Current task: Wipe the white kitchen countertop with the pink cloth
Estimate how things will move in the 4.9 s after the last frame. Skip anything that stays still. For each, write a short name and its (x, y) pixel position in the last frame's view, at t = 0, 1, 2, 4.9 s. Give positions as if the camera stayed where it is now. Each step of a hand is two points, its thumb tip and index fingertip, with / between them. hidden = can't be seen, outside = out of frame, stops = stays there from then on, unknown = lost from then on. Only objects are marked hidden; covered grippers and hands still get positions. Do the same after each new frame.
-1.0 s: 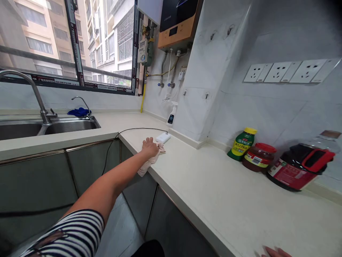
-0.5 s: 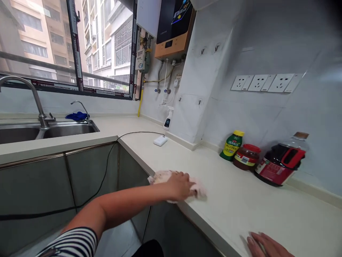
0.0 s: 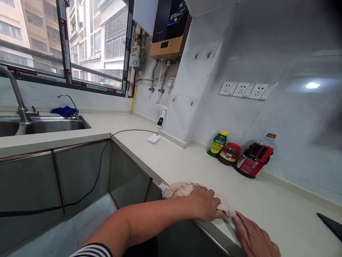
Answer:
pink cloth: (195, 198) (195, 201) (243, 215) (194, 184)
left hand: (228, 218)/(218, 204) (200, 218)/(202, 198) (179, 191)/(176, 179) (182, 169)/(181, 163)
right hand: (238, 230)/(232, 218) (203, 201)/(199, 191) (265, 218)/(261, 219) (188, 183)/(192, 177)

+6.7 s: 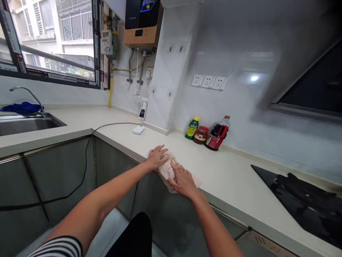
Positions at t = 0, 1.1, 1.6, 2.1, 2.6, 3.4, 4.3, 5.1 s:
pink cloth: (170, 171) (254, 228) (185, 190) (140, 165) (215, 207) (143, 168) (184, 192) (139, 166)
left hand: (167, 158)/(169, 153) (253, 227)/(255, 215) (182, 191)/(189, 179) (139, 166)/(145, 155) (215, 200)/(215, 193) (140, 165)/(145, 156) (185, 188)/(186, 181) (136, 164)/(141, 153)
right hand: (170, 181)/(171, 165) (257, 217)/(252, 201) unknown

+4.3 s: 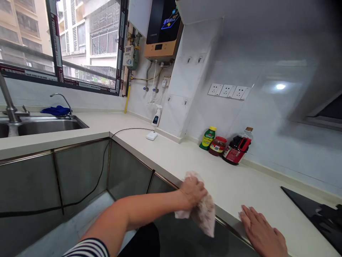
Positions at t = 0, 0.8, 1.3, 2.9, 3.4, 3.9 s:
pink cloth: (200, 205) (153, 170) (151, 170) (227, 219) (218, 211) (210, 204)
left hand: (201, 200)/(202, 193) (150, 168)/(156, 157) (150, 169)/(155, 159) (185, 173)/(182, 170) (187, 174)/(184, 169) (189, 172)/(185, 168)
right hand: (247, 216)/(242, 205) (249, 220)/(248, 204) (246, 218)/(243, 205) (233, 220)/(226, 206) unknown

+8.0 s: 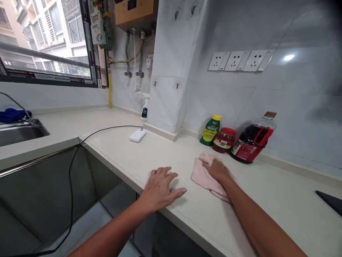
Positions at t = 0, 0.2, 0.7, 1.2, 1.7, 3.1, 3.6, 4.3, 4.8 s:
pink cloth: (209, 177) (188, 186) (183, 211) (197, 217) (169, 167) (203, 227) (132, 165) (232, 249) (175, 210)
left hand: (184, 191)/(178, 177) (182, 189)/(177, 169) (176, 190)/(178, 180) (227, 233)/(211, 197) (179, 165)/(172, 154) (220, 234)/(210, 204) (137, 159)/(133, 153) outside/(235, 235) (172, 228)/(178, 202)
right hand: (203, 162)/(209, 157) (181, 171)/(187, 162) (188, 212)/(188, 191) outside/(251, 233) (270, 254)/(260, 237) (271, 256)/(261, 238) outside/(262, 241) (274, 256)/(261, 238) unknown

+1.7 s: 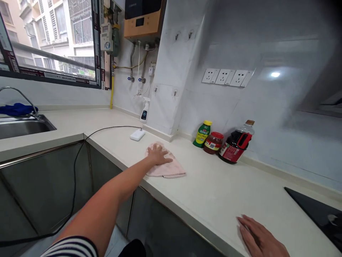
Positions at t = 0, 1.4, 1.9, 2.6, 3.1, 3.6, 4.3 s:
pink cloth: (165, 163) (191, 209) (132, 160) (211, 223) (169, 197) (119, 157) (183, 203)
left hand: (173, 161)/(168, 152) (202, 211)/(197, 192) (137, 154)/(134, 149) (224, 250)/(214, 213) (165, 211)/(172, 191) (112, 166)/(121, 152) (178, 220)/(186, 199)

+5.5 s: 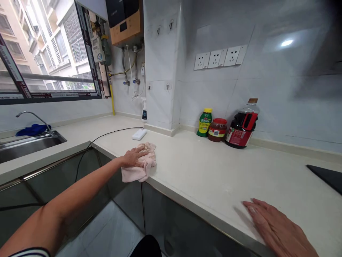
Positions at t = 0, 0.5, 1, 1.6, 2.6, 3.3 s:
pink cloth: (141, 163) (172, 151) (199, 152) (232, 210) (125, 157) (158, 174)
left hand: (145, 166)/(148, 153) (179, 152)/(176, 144) (210, 154)/(201, 145) (246, 230)/(246, 206) (120, 166)/(128, 152) (159, 190)/(162, 172)

